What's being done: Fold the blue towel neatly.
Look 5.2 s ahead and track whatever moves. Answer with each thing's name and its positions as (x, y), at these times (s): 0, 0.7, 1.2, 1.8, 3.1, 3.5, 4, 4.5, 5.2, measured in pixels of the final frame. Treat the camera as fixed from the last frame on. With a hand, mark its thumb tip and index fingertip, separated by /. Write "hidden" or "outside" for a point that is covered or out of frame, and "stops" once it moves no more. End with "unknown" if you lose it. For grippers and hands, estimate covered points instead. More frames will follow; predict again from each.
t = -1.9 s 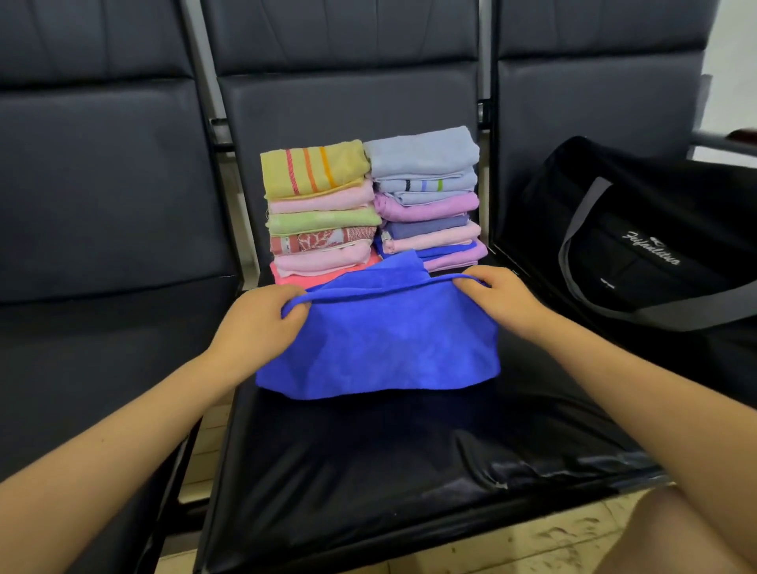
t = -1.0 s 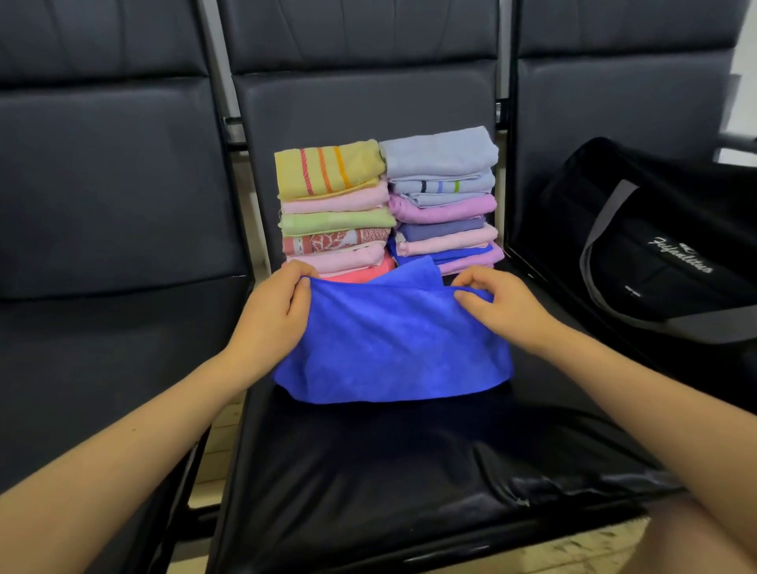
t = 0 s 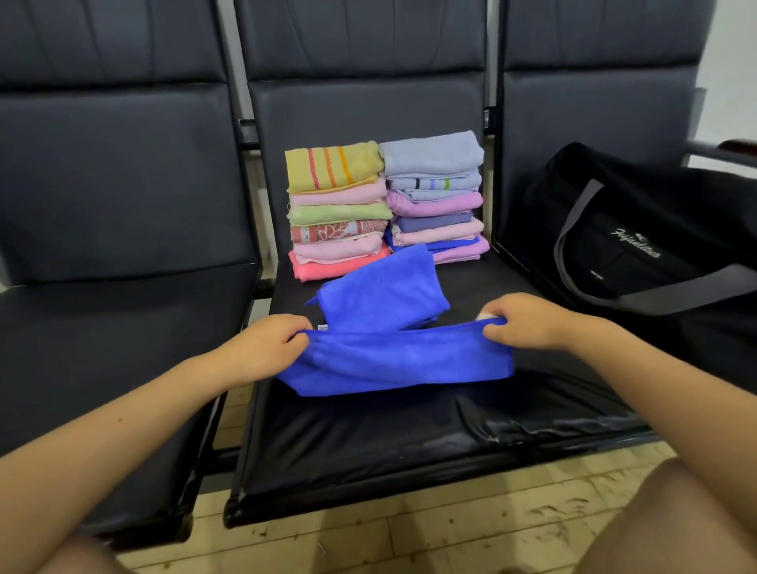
royal blue towel: (400, 359) (431, 400) (445, 407) (404, 417) (374, 404) (369, 404) (395, 329) (400, 302) (402, 283)
towel stack with royal blue top: (381, 292) (381, 292) (381, 292) (381, 292) (381, 292) (387, 304) (386, 269) (388, 339) (406, 327)
left hand: (300, 333)/(298, 350) (316, 354)/(325, 366) (395, 388)/(393, 378) (363, 365)/(365, 386) (350, 317)/(354, 346) (348, 300)/(326, 284) (352, 287)/(346, 288) (371, 272)/(363, 263) (372, 268)/(375, 270)
right hand: (490, 330)/(496, 338) (522, 328)/(528, 330) (516, 372)/(528, 372) (408, 341)/(408, 371) (364, 366)/(369, 384) (366, 391)/(397, 378) (397, 317)/(376, 298) (383, 292)/(392, 284) (427, 267)/(420, 256)

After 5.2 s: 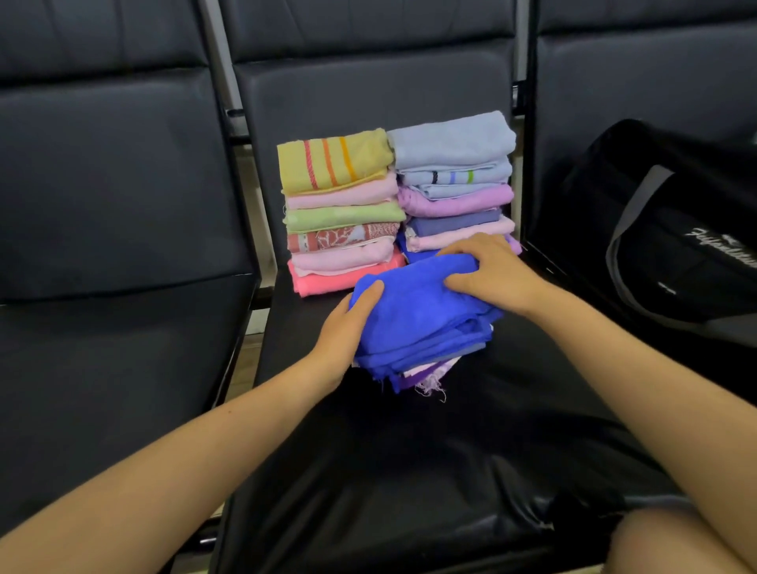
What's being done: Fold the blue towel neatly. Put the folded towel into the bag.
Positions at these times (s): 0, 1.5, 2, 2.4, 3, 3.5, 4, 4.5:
royal blue towel: (420, 302) outside outside outside outside outside outside outside
towel stack with royal blue top: (426, 359) (741, 159) outside outside outside outside outside outside
black duffel bag: (674, 249) (674, 249) outside outside outside (686, 201) stops
left hand: (381, 286)/(386, 286) (616, 76)/(611, 119) outside outside/(721, 299) outside outside outside (726, 158)/(733, 172)
right hand: (450, 282)/(441, 267) (750, 99)/outside outside outside outside outside outside outside

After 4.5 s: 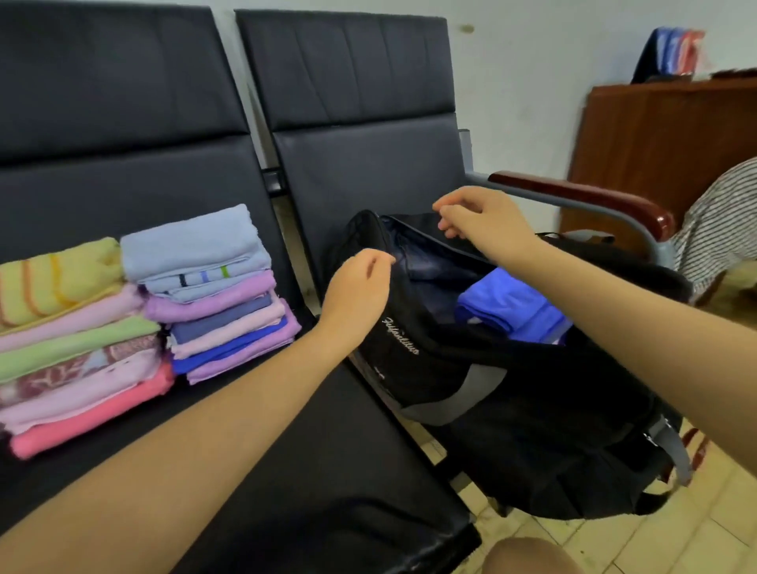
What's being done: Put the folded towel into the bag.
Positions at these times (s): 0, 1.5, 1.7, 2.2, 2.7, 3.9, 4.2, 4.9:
light blue and lilac towel stack: (199, 260) (202, 263) (204, 265) (197, 264) (198, 267) (307, 224) (391, 192) (437, 235)
left hand: (381, 255)/(395, 262) (160, 266)/(166, 283) (163, 268)/(172, 262) (157, 277)/(171, 289) (156, 284)/(168, 302) (196, 207)/(278, 232) (340, 160)/(362, 191) (420, 254)/(418, 246)
right hand: (446, 211)/(434, 212) (198, 230)/(232, 256) (201, 241)/(226, 265) (185, 245)/(219, 249) (194, 240)/(223, 258) (338, 184)/(341, 196) (426, 156)/(424, 171) (460, 214)/(454, 214)

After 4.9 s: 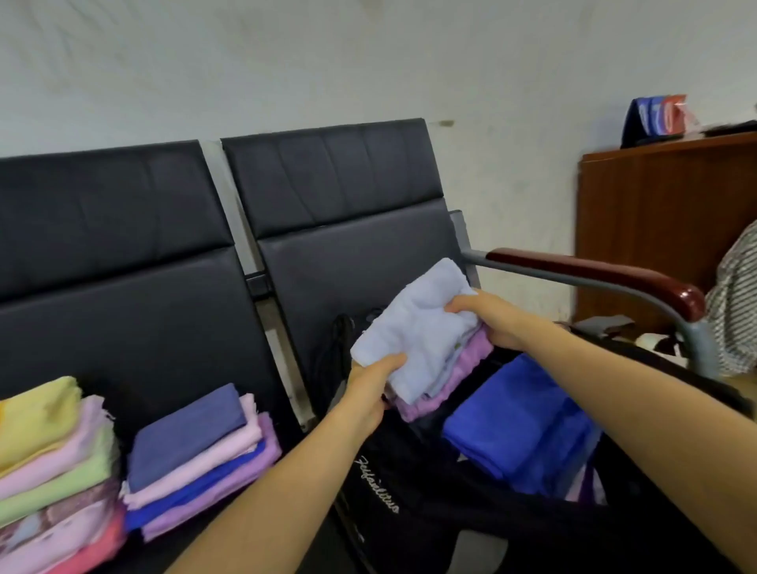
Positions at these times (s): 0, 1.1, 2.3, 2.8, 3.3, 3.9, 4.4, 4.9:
light blue and lilac towel stack: (423, 337) (458, 419) (445, 418) stops
towel stack with slate blue top: (199, 459) (199, 459) (199, 459) (206, 448) (181, 492) (227, 375) (417, 284) (396, 316)
black duffel bag: (520, 497) (520, 497) (520, 497) (520, 497) (520, 497) (520, 497) (520, 497) (503, 475)
left hand: (405, 361)/(404, 351) (436, 422)/(426, 431) (145, 460)/(135, 459) (164, 457)/(154, 461) (149, 509)/(160, 502) (172, 393)/(200, 378) (343, 333)/(358, 346) (360, 379)/(348, 385)
right hand: (444, 314)/(439, 314) (492, 392)/(507, 391) (235, 407)/(261, 396) (205, 427)/(249, 430) (183, 471)/(210, 464) (248, 352)/(259, 347) (442, 267)/(433, 276) (420, 302)/(415, 315)

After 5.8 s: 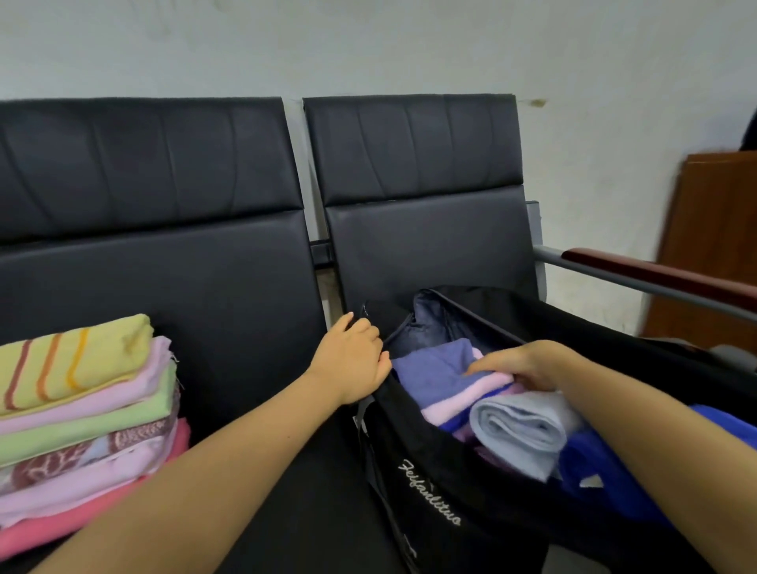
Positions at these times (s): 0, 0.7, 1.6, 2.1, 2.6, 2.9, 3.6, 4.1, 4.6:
towel stack with slate blue top: (450, 381) (462, 366) stops
yellow striped, pink and green towel stack: (83, 386) (83, 386) (105, 376) (113, 368) (97, 370) (74, 329) (340, 249) (475, 312) (453, 346)
black duffel bag: (556, 491) (596, 516) (577, 534) stops
left hand: (391, 348)/(379, 344) (432, 374)/(429, 362) outside outside/(21, 364) outside/(7, 371) outside (176, 268)/(271, 284) (450, 303)/(436, 320) (450, 342)/(414, 349)
right hand: (461, 385)/(472, 393) (501, 374)/(517, 373) (125, 332)/(169, 349) (27, 332)/(102, 345) (32, 352)/(103, 344) outside/(72, 297) (345, 196)/(345, 218) (504, 288)/(502, 301) (474, 324)/(484, 325)

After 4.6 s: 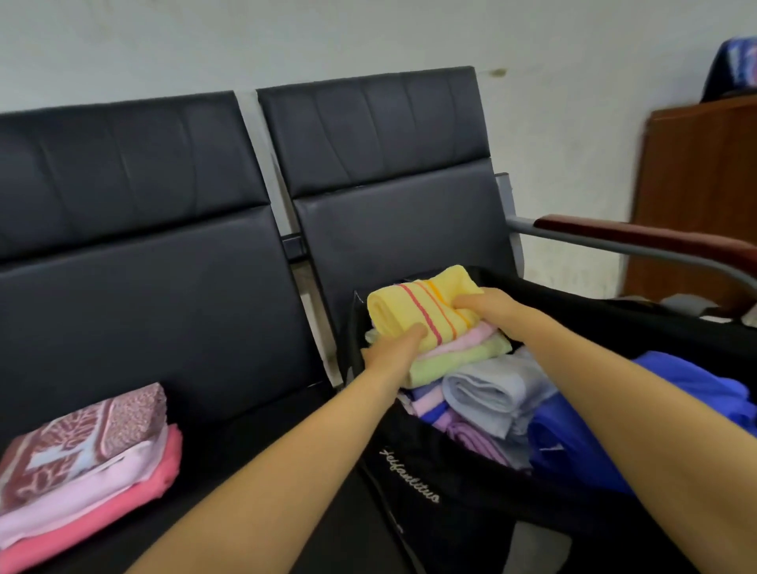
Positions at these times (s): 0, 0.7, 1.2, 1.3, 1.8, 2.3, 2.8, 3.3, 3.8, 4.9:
red patterned and pale pink towel stack: (83, 459) (83, 459) (83, 459) (83, 459) (93, 454) (87, 448) (50, 394) (285, 268) (517, 342) (536, 322)
bright coral pink towel: (95, 514) (95, 514) (95, 514) (95, 514) (95, 514) (95, 514) (95, 514) (95, 514) (95, 514) (78, 511)
left hand: (424, 320)/(393, 332) (404, 314)/(364, 294) (196, 438)/(199, 418) (115, 467)/(122, 444) outside/(5, 489) outside/(26, 497) outside (122, 292)/(214, 288) (486, 356)/(475, 358) (30, 524)/(9, 540)
right hand: (448, 300)/(459, 301) (461, 291)/(491, 274) (261, 353)/(261, 363) (217, 386)/(219, 396) (85, 416)/(135, 429) (43, 436)/(106, 421) outside/(46, 366) (262, 228)/(255, 235) (538, 307)/(555, 306) (129, 469)/(135, 475)

